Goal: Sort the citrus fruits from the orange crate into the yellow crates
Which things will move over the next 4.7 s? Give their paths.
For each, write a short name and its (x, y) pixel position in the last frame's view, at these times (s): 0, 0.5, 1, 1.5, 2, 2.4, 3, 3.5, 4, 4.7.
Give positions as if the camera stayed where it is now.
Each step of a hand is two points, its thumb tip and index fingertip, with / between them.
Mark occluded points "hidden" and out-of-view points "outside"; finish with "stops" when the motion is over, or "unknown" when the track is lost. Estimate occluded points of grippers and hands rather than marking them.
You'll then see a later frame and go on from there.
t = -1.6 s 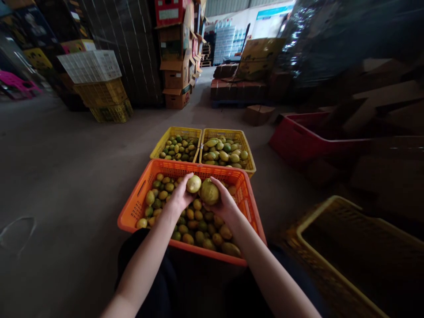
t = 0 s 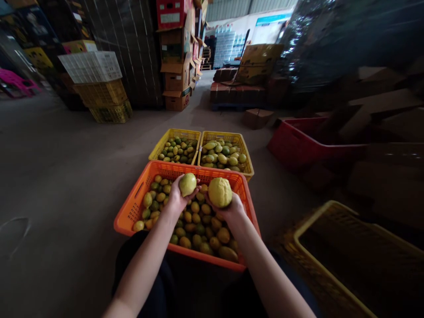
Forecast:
small smooth yellow-green citrus fruit: (187, 184) (190, 183) (188, 185) (186, 184) (190, 183) (191, 182) (191, 175) (196, 175) (196, 172) (185, 178)
large wrinkled yellow-green citrus fruit: (220, 193) (220, 193) (221, 192) (219, 193) (218, 189) (219, 189) (220, 181) (222, 181) (220, 183) (219, 186)
left hand: (185, 175)/(192, 173) (187, 178)/(195, 176) (186, 179)/(193, 175) (182, 177)/(190, 175) (185, 176)/(195, 176) (186, 176)/(197, 178) (201, 181)/(191, 164) (200, 183)/(197, 168) (202, 182)/(191, 163) (179, 169)/(186, 169)
right hand: (221, 186)/(217, 180) (224, 187)/(220, 182) (222, 186)/(218, 179) (223, 184)/(219, 179) (224, 179)/(217, 180) (223, 179)/(215, 182) (208, 188)/(224, 172) (211, 188)/(228, 170) unknown

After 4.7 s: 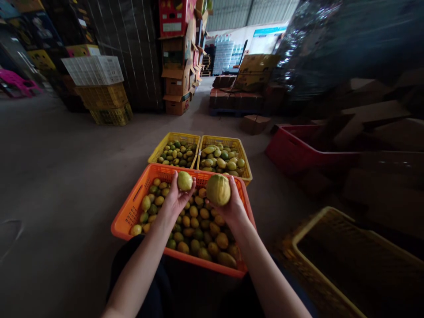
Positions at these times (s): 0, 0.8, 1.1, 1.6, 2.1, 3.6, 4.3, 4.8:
small smooth yellow-green citrus fruit: (184, 181) (184, 185) (186, 186) (190, 186) (188, 178) (199, 190) (186, 170) hidden
large wrinkled yellow-green citrus fruit: (218, 190) (217, 195) (217, 193) (215, 190) (218, 186) (217, 199) (264, 205) (230, 222)
left hand: (179, 172)/(186, 173) (179, 178)/(189, 178) (183, 178)/(192, 179) (185, 180)/(195, 180) (196, 178)/(187, 173) (195, 187)/(198, 183) (173, 178)/(174, 178) (173, 190)/(173, 186)
right hand: (225, 177)/(217, 179) (218, 184)/(213, 185) (221, 184)/(213, 185) (221, 181)/(212, 183) (218, 180)/(218, 179) (218, 188)/(213, 186) (267, 193)/(259, 193) (227, 206)/(225, 209)

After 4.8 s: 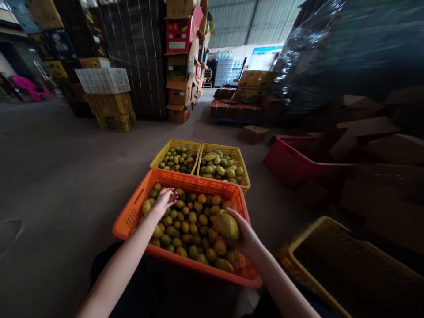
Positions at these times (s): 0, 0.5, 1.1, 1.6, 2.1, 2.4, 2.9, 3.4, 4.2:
large wrinkled yellow-green citrus fruit: (227, 225) (210, 184) hidden hidden hidden hidden hidden hidden hidden
large oblong yellow citrus fruit: hidden hidden hidden hidden (182, 213) (233, 203) (232, 205) (234, 204) (230, 203)
left hand: (173, 194)/(173, 189) (171, 198)/(175, 196) (176, 203)/(180, 204) unknown
right hand: (224, 210)/(222, 213) (221, 188)/(212, 188) (232, 196)/(226, 190) (248, 201)/(246, 197) (245, 198)/(244, 195) (236, 191)/(232, 190) (240, 196)/(236, 195) (241, 198)/(240, 196) (236, 196)/(233, 194)

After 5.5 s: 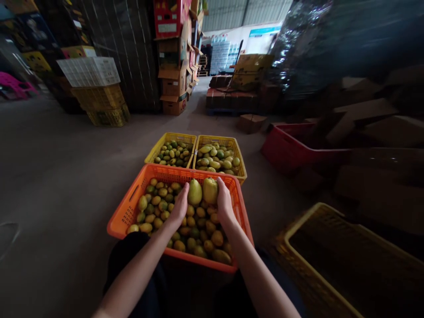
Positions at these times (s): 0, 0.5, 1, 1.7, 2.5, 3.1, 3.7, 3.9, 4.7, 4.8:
large oblong yellow citrus fruit: (210, 190) (204, 193) (204, 192) (209, 192) (204, 192) (201, 188) (198, 183) (199, 181) (201, 191) (201, 190)
pointed green-yellow citrus fruit: (194, 192) (189, 190) (187, 188) (182, 187) (177, 185) (182, 186) (177, 183) (178, 180) (177, 187) (179, 187)
left hand: (187, 185)/(189, 183) (181, 180)/(186, 179) (191, 183)/(190, 183) (179, 178)/(189, 179) (169, 180)/(184, 178) (177, 179)/(182, 180) (185, 186)/(173, 178) (182, 183)/(174, 175) (172, 177)/(182, 179) (174, 177)/(182, 179)
right hand: (219, 178)/(211, 178) (208, 181)/(204, 183) (205, 180)/(203, 183) (208, 184)/(210, 184) (206, 184)/(200, 184) (203, 180)/(203, 180) (193, 188)/(201, 174) (193, 186)/(201, 173) (205, 178)/(200, 180) (205, 178)/(200, 180)

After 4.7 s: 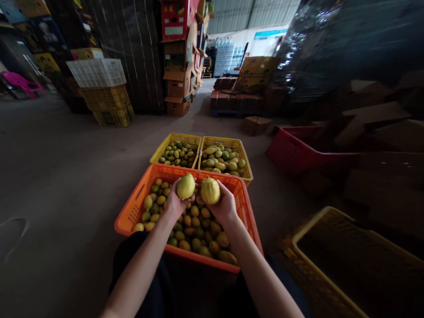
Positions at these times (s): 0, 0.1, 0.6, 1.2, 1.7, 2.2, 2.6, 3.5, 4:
large oblong yellow citrus fruit: (210, 191) (209, 190) (211, 195) (208, 195) (209, 196) (208, 198) (207, 196) (210, 200) (209, 190)
pointed green-yellow citrus fruit: (185, 186) (188, 187) (190, 190) (184, 188) (184, 189) (183, 192) (184, 190) (184, 199) (181, 187)
left hand: (180, 177)/(191, 179) (182, 177)/(191, 179) (186, 180)/(191, 182) (180, 181)/(187, 177) (181, 180)/(187, 181) (180, 184)/(185, 181) (183, 181)/(189, 177) (187, 184)/(189, 191) (180, 180)/(187, 173)
right hand: (214, 179)/(209, 180) (213, 179)/(209, 180) (213, 184)/(209, 185) (211, 188)/(210, 186) (212, 189)/(210, 188) (213, 187)/(210, 189) (209, 186)/(204, 187) (210, 183)/(206, 188) (212, 181)/(203, 182)

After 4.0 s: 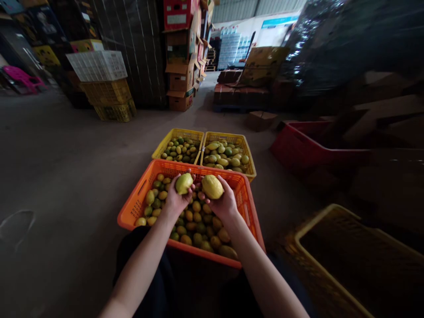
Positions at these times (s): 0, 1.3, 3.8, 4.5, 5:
left hand: (182, 176)/(190, 169) (183, 180)/(186, 173) (175, 215)/(174, 209) (173, 214)/(169, 200) (168, 196)/(166, 195)
right hand: (215, 177)/(206, 178) (215, 182)/(210, 179) (233, 192)/(234, 191) (258, 194)/(259, 186) (245, 188)/(247, 184)

